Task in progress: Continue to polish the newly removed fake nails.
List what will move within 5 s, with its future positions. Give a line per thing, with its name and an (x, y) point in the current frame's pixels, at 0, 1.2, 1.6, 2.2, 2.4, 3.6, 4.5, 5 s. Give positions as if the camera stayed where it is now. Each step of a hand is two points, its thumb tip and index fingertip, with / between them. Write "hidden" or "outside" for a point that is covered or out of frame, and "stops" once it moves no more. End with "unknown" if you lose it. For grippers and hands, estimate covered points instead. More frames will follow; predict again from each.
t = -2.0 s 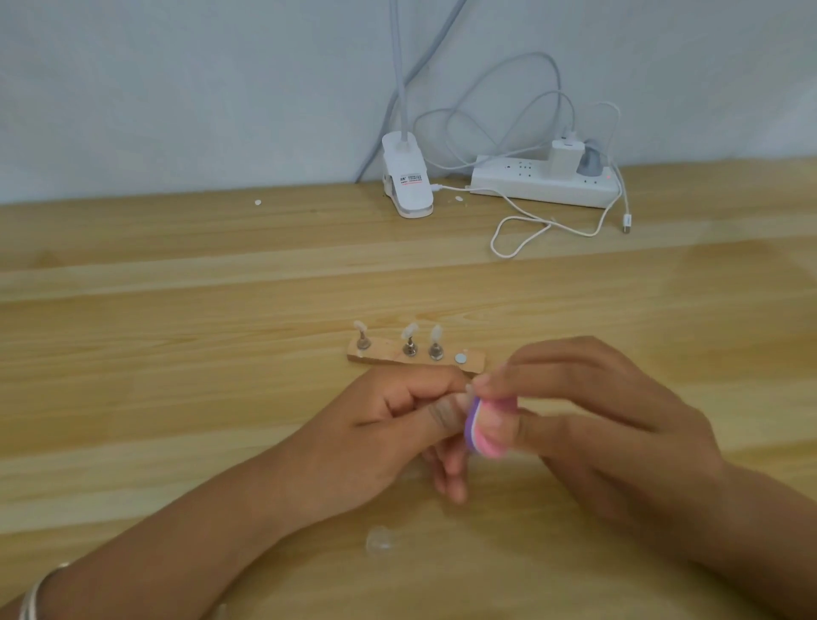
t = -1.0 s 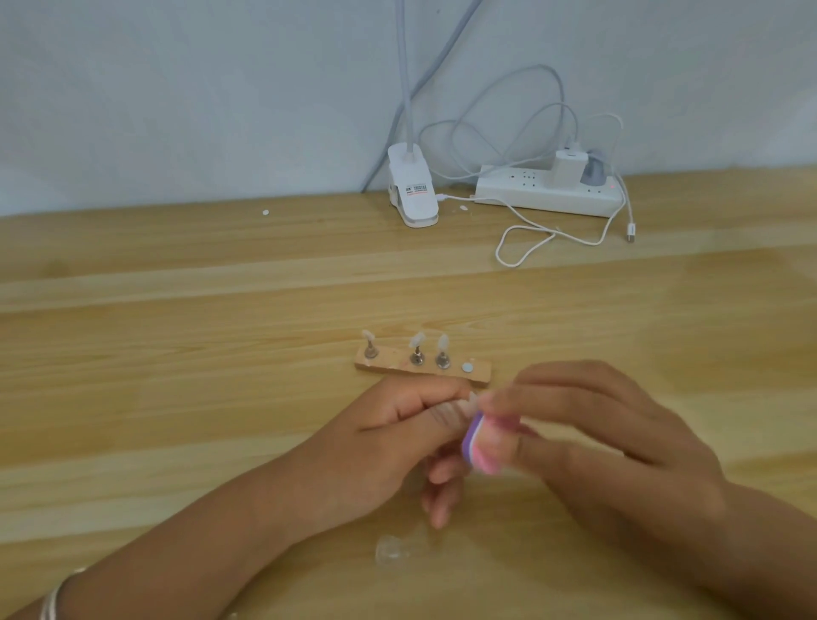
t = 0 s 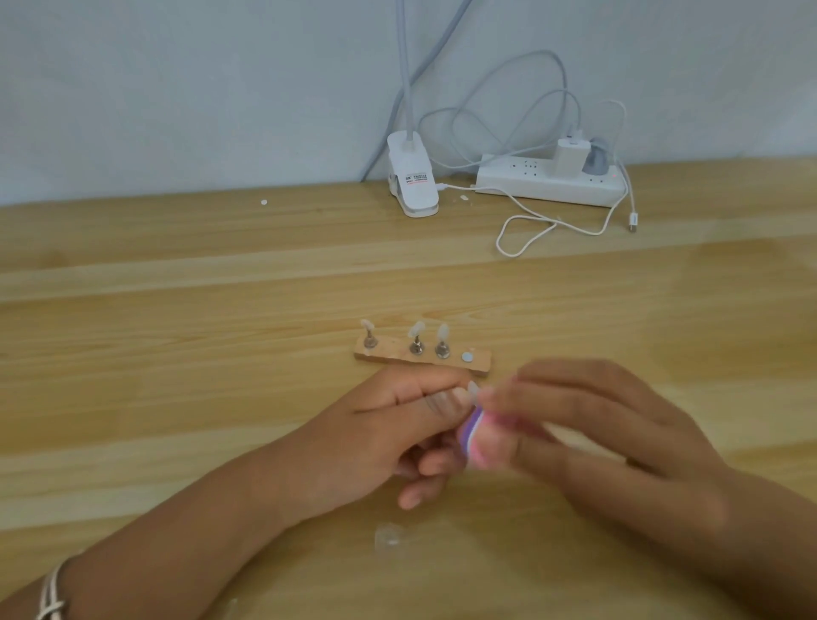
pink and purple nail buffer: (480, 436) (497, 405) (481, 441) (510, 390) (510, 385) (497, 376) (495, 377) (506, 367)
wide fake nail on metal stand: (474, 392) (475, 388) (476, 389) (476, 392) (473, 390) (467, 374) (474, 387) (476, 388)
left hand: (479, 391)/(466, 448) (471, 390)/(472, 443) (475, 392)/(473, 448) (473, 389)/(462, 446) (470, 391)/(461, 442) (488, 406)/(495, 423) (492, 408)/(505, 432) (489, 407)/(510, 431)
right hand: (516, 417)/(488, 394) (527, 386)/(497, 378) (505, 417)/(477, 397) (537, 373)/(505, 364) (535, 368)/(508, 358) (524, 366)/(503, 345) (523, 367)/(495, 352) (536, 360)/(509, 348)

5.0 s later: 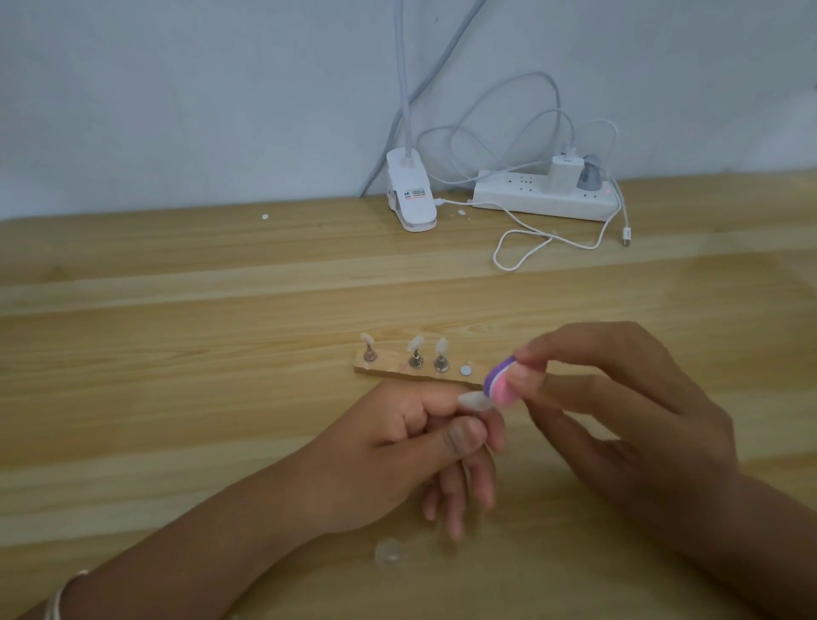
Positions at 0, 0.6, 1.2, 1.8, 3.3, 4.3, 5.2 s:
pink and purple nail buffer: (504, 381) (503, 372) (496, 398) (496, 404) (492, 380) (485, 432) (494, 428)
left hand: (487, 421)/(508, 445) (477, 423)/(497, 427) (478, 420)/(472, 439) (464, 414)/(486, 417) (458, 402)/(473, 415) (475, 408)/(492, 420) (483, 428)/(500, 463)
right hand: (533, 374)/(506, 363) (539, 370)/(507, 346) (541, 385)/(494, 369) (539, 387)/(494, 379) (526, 376)/(496, 359) (515, 405)/(489, 383) (520, 401)/(498, 393)

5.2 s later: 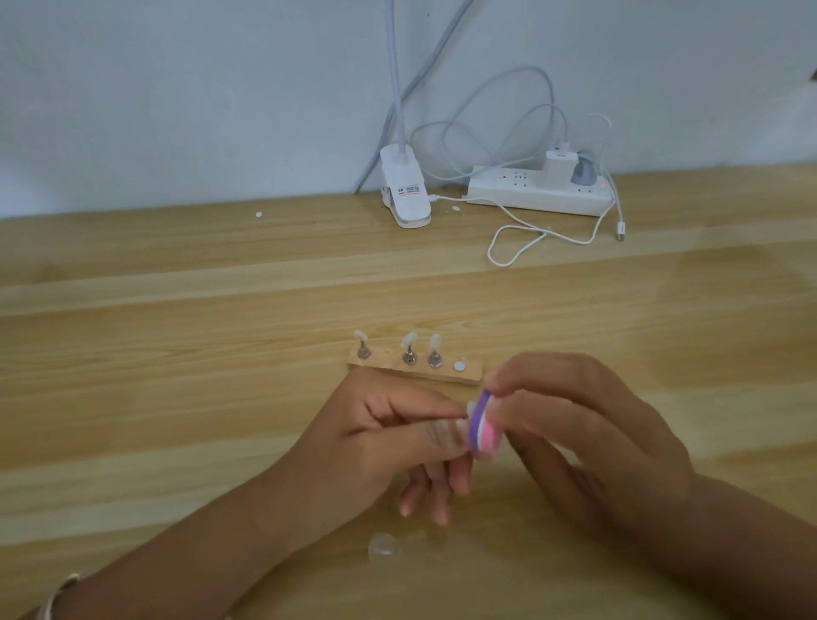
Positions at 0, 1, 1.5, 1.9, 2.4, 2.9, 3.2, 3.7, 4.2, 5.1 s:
pink and purple nail buffer: (485, 423) (491, 379) (462, 458) (486, 389) (458, 462) (509, 377) (507, 369) (483, 419) (538, 406) (511, 354)
wide fake nail on metal stand: (470, 410) (461, 406) (457, 409) (466, 417) (450, 426) (487, 415) (475, 399) (463, 401) (468, 385) (452, 362)
left hand: (474, 424)/(490, 457) (459, 406)/(437, 454) (460, 416)/(436, 458) (464, 412)/(430, 456) (478, 419)/(481, 460) (480, 413)/(495, 443) (474, 411)/(493, 413) (468, 409)/(476, 449) (462, 386)/(474, 433) (428, 355)/(424, 338)
right hand: (512, 396)/(489, 389) (518, 372)/(492, 356) (490, 435)/(456, 423) (519, 382)/(480, 361) (499, 438)/(461, 409) (541, 371)/(502, 344) (536, 364)/(497, 345) (517, 388)/(483, 377) (491, 427)/(487, 381) (453, 375)/(459, 359)

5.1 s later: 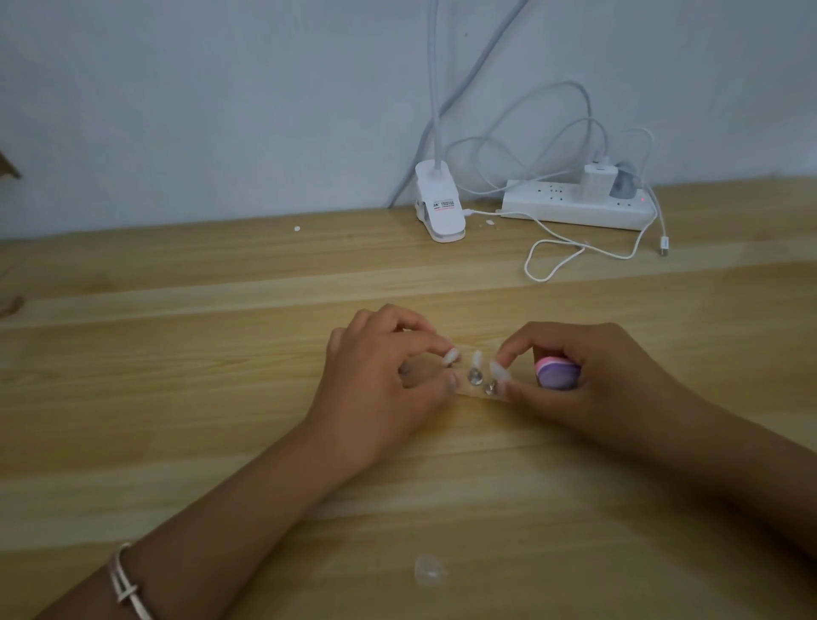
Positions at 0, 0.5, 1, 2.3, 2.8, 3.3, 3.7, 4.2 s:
pink and purple nail buffer: (557, 373) (555, 415) (568, 385) (532, 425) (523, 438) hidden hidden hidden
wide fake nail on metal stand: (495, 380) (497, 472) (487, 385) (498, 380) stops
narrow fake nail on metal stand: (451, 358) (448, 370) (454, 377) hidden hidden hidden hidden hidden
left hand: (470, 372)/(466, 354) (468, 381)/(461, 374) (459, 387)/(465, 379) (515, 424)/(539, 408) (527, 431)/(545, 437) unknown
right hand: (496, 393)/(502, 377) (509, 430)/(492, 428) (503, 392)/(497, 389) (536, 421)/(513, 388) (542, 425)/(524, 397) unknown

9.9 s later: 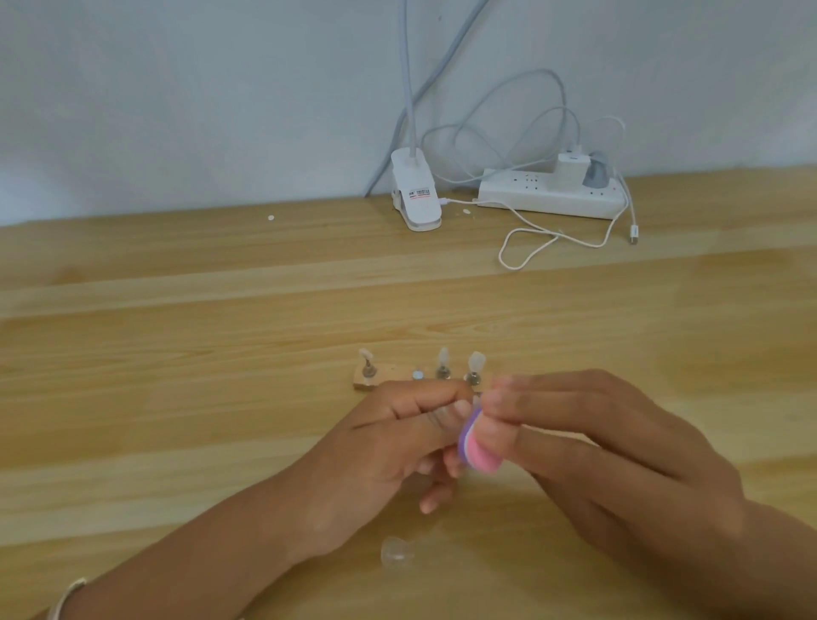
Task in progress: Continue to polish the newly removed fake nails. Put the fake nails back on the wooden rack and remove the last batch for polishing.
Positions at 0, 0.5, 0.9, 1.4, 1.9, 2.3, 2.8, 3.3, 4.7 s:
pink and purple nail buffer: hidden (489, 408) (532, 352) (526, 372) (526, 372) hidden hidden hidden hidden
wooden nail rack: (421, 377) (421, 377) (427, 382) (428, 388) (504, 362) (777, 294) outside outside hidden
wide fake nail on metal stand: (475, 369) (475, 369) (475, 369) (475, 369) (584, 317) outside hidden hidden hidden
narrow fake nail on metal stand: hidden (422, 359) (423, 362) (416, 362) (531, 305) outside hidden hidden hidden

